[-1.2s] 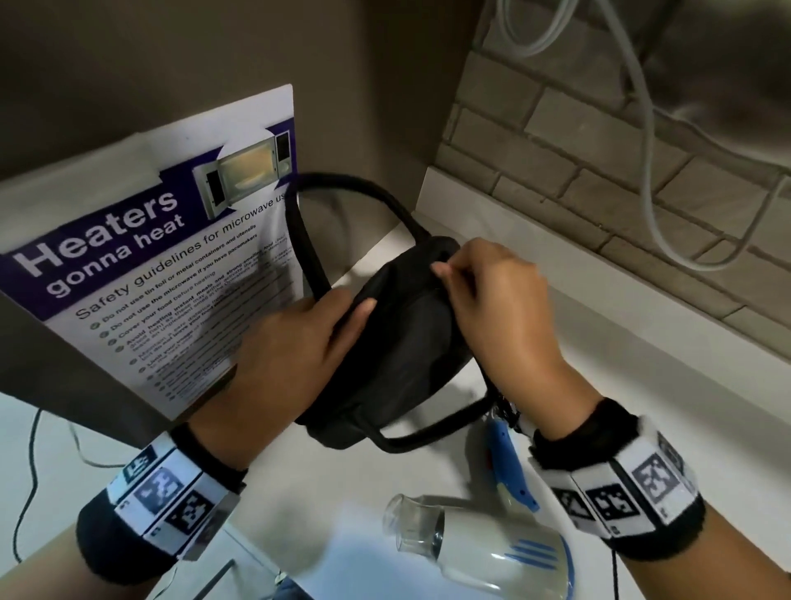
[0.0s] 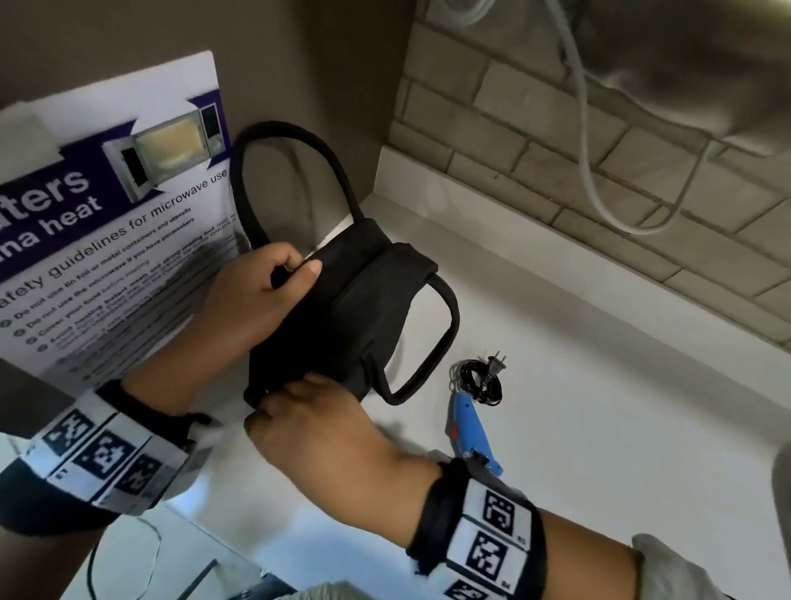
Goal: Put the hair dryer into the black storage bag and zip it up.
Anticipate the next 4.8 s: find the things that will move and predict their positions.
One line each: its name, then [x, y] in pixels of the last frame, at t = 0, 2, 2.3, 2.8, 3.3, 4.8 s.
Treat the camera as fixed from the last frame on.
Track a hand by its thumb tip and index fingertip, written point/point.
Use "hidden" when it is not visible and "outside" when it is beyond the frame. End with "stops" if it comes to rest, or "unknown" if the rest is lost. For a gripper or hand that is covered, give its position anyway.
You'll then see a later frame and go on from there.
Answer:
black zippered bag with handles: [340, 315] [337, 332] [337, 332] [337, 332] [337, 332] [348, 308]
white hair dryer with blue handle: [472, 439] [441, 508] [452, 488] [450, 427] [449, 410] [338, 354]
left hand: [322, 263]/[304, 286] [386, 471]/[413, 494] [389, 440]/[499, 417] [483, 456]/[468, 342] [481, 449]/[482, 306] [313, 262]/[313, 275]
right hand: [299, 427]/[286, 450] [464, 459]/[442, 413] [487, 454]/[482, 421] [503, 431]/[512, 399] [507, 450]/[509, 415] [433, 278]/[415, 243]

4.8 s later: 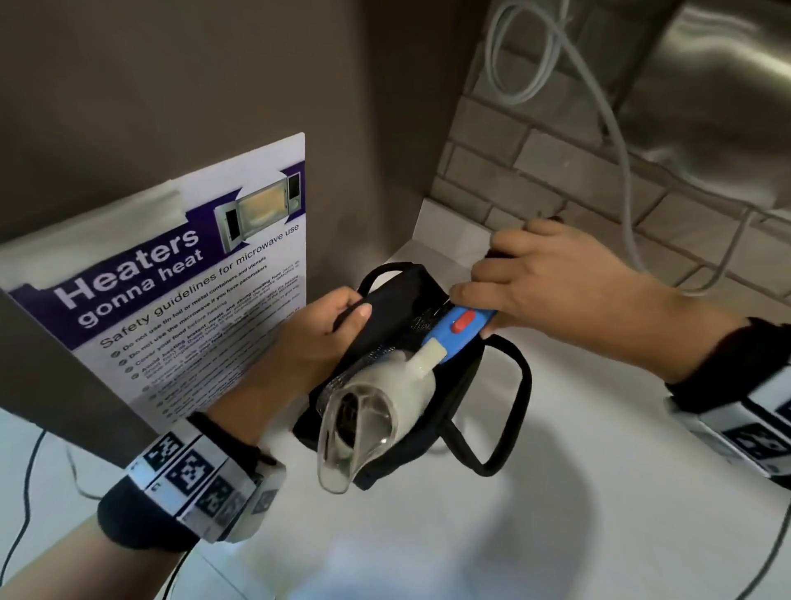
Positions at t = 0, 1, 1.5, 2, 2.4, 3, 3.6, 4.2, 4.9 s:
black zippered bag with handles: [395, 353] [385, 391] [382, 403] [380, 411] [375, 406] [385, 400] [382, 393] [385, 388] [410, 378]
white hair dryer with blue handle: [389, 398] [363, 433] [364, 440] [354, 423] [354, 420] [353, 413] [353, 413] [353, 413] hidden
left hand: [366, 308]/[365, 320] [368, 308]/[367, 323] [374, 315]/[379, 327] [377, 328]/[371, 319] [351, 374]/[383, 320] [352, 331]/[357, 311] [331, 430]/[294, 441] [319, 451]/[321, 418] [346, 422]/[340, 381]
right hand: [482, 331]/[464, 296] [427, 362]/[417, 367] [392, 376]/[390, 380] [381, 396]/[371, 397] [406, 388]/[406, 388] [442, 363]/[436, 375] [362, 430]/[378, 434] [360, 420]/[372, 430] [367, 421]/[364, 436]

